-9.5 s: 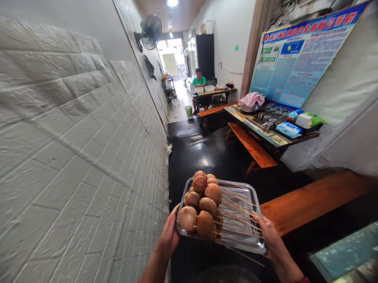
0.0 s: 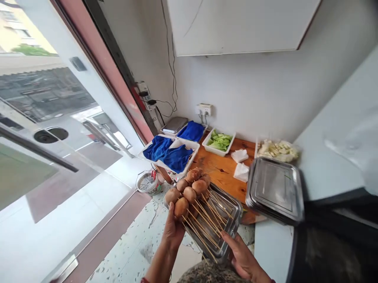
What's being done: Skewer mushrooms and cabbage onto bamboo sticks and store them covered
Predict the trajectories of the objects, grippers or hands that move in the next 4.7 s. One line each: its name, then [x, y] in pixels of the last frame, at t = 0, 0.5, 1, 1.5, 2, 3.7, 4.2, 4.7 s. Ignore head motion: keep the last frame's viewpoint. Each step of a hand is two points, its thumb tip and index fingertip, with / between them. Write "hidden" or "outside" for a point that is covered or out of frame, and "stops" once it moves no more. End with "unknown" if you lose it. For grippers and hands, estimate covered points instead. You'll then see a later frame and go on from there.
metal tray of mushroom skewers: [204, 216] [204, 181] [201, 168] [208, 161] [214, 156] [218, 137] stops
left hand: [175, 203]/[181, 199] [181, 167]/[188, 169] [187, 152]/[192, 154] [195, 146]/[200, 150] unknown

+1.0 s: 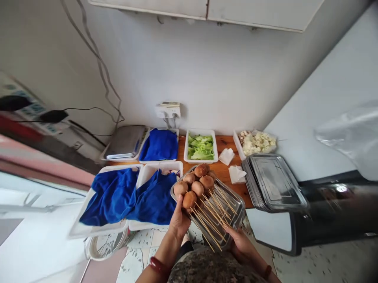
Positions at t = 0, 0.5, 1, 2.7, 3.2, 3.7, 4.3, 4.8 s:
metal tray of mushroom skewers: [209, 206] [213, 191] [212, 176] [202, 147] [200, 147] [200, 143] stops
left hand: [183, 194]/[189, 192] [189, 178]/[195, 178] unknown

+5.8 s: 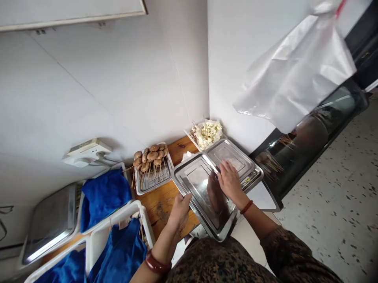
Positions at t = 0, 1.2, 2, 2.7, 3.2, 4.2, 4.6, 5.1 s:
empty steel tray: [206, 194] [143, 167] [146, 159] [148, 162] stops
blue towel: [120, 253] [120, 253] [120, 253] [120, 253] [120, 253] [121, 275] outside outside
left hand: [196, 193]/[196, 195] [109, 166]/[115, 172] [138, 165]/[132, 159] [137, 173]/[129, 166] [123, 261]/[121, 252] [112, 253]/[111, 242] [88, 278]/[94, 271] outside
right hand: [218, 173]/[218, 165] [159, 141]/[161, 139] [154, 160]/[153, 153] [154, 179]/[153, 169] [190, 231]/[190, 232] [127, 231]/[129, 234] [124, 261]/[123, 266] outside

